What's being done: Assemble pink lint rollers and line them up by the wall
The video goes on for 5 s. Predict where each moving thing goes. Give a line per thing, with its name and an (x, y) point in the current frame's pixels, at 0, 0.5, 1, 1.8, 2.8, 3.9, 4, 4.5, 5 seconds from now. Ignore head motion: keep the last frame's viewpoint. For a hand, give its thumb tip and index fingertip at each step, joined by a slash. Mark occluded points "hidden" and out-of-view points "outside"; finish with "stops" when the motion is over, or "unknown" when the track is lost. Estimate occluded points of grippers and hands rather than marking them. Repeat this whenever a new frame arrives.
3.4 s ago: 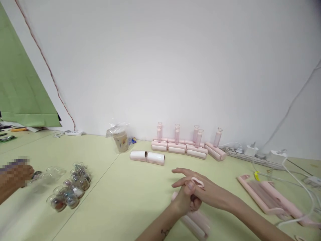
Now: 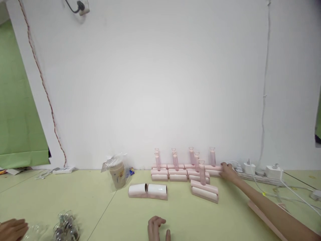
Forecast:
pink lint roller with upright handle: (204, 187) (214, 191) (220, 173) stops
white adhesive roll: (157, 190) (157, 190) (157, 190) (202, 217) outside outside outside outside outside
translucent pink roller cover: (157, 196) (157, 196) (157, 196) (197, 215) (185, 228) stops
right hand: (217, 169)/(218, 165) (219, 190)/(217, 186) (216, 171)/(215, 165) (201, 214)/(195, 218) (237, 238)/(228, 229) unknown

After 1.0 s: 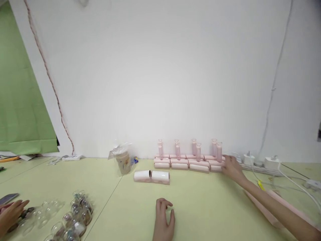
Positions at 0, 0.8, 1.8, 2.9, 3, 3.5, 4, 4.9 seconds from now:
white adhesive roll: (160, 176) (200, 197) (234, 220) outside outside (188, 216) (186, 227) (192, 232)
translucent pink roller cover: (160, 181) (196, 195) (184, 206) stops
pink round end cap: hidden hidden outside hidden hidden (201, 225) outside outside
left hand: (170, 210)/(172, 207) (186, 189)/(177, 188) outside/(200, 228) outside/(220, 226) (203, 220)/(203, 210) (177, 202)/(183, 207) unknown
right hand: (215, 160)/(214, 155) (200, 194)/(194, 198) (229, 213)/(222, 207) unknown

